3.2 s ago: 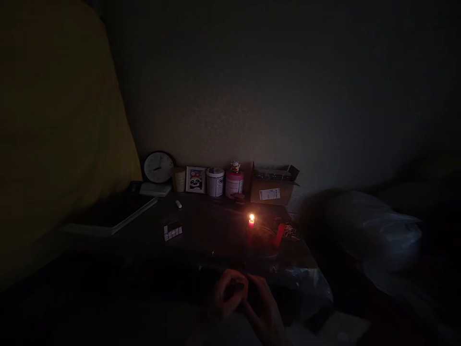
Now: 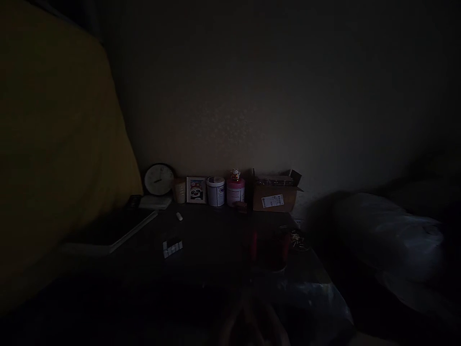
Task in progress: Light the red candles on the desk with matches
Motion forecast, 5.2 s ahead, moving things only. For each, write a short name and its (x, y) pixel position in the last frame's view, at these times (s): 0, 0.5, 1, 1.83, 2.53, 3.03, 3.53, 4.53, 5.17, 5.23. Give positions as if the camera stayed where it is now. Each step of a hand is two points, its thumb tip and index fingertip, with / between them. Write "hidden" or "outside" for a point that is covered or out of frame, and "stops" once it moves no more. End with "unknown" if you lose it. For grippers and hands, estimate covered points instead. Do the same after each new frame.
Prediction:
small matchbox: hidden (247, 313) (253, 337) (243, 342) (240, 332) (245, 319) (244, 313) (244, 324) (244, 318) (245, 319)
left hand: (245, 304)/(250, 295) (241, 300)/(252, 299) (246, 308)/(257, 317) (246, 313)/(253, 325) (241, 308)/(247, 308) (236, 298)/(243, 293) stops

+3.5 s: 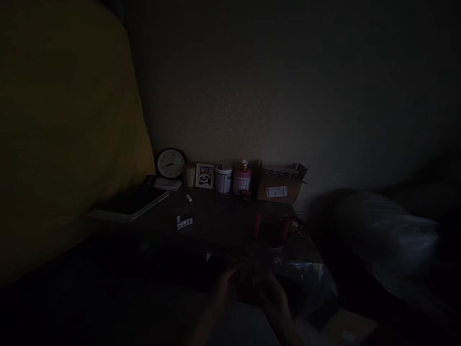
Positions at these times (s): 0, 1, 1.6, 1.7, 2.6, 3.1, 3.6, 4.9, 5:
small matchbox: (245, 275) (244, 282) (245, 278) (245, 278) (247, 281) (244, 282) (247, 269) stops
left hand: (240, 262)/(245, 260) (240, 263)/(245, 262) (240, 263)/(246, 261) (240, 263)/(246, 261) (241, 261)/(250, 261) (235, 261)/(239, 259) (250, 271)/(249, 260) (249, 261)/(250, 256) (249, 261)/(251, 255)

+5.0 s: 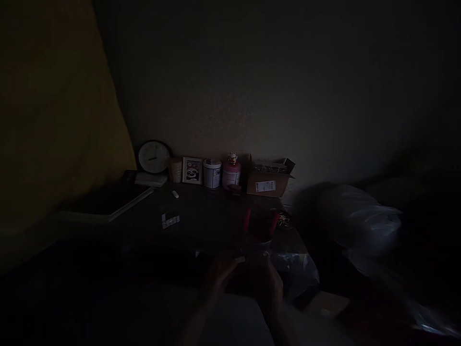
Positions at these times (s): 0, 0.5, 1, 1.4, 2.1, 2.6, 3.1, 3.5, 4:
small matchbox: (238, 263) (237, 263) (233, 263) (233, 263) (238, 261) (227, 257) stops
left hand: (239, 258)/(241, 252) (237, 256)/(239, 251) (234, 256)/(236, 250) (233, 256)/(234, 250) (231, 257)/(233, 250) (223, 249)/(227, 246) stops
right hand: (254, 267)/(248, 260) (256, 264)/(248, 255) (262, 259)/(257, 251) (260, 260)/(258, 254) (262, 253)/(258, 250) (268, 253)/(265, 252) (265, 255)/(263, 253) (265, 257)/(260, 251) (262, 249)/(259, 246)

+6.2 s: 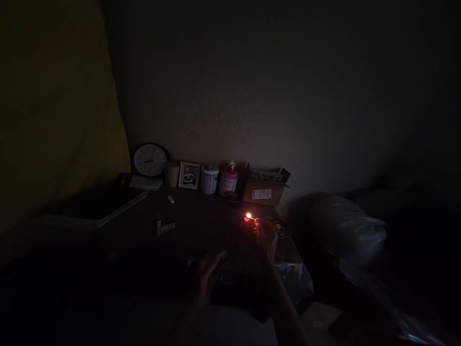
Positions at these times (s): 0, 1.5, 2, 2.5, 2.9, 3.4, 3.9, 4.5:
small matchbox: (218, 264) (224, 267) (226, 267) (230, 272) (234, 277) (239, 282) (236, 277) (235, 279)
wooden matchstick: (252, 218) (320, 238) (295, 239) (281, 229) (271, 222) stops
left hand: (218, 256)/(220, 253) (221, 259)/(223, 256) (223, 258)/(223, 259) (225, 258)/(223, 262) (228, 263)/(226, 267) (237, 274)/(233, 275) (237, 278)/(233, 273) (235, 278)/(233, 273)
right hand: (258, 221)/(256, 222) (314, 248)/(312, 246) (300, 242)/(299, 241) unknown

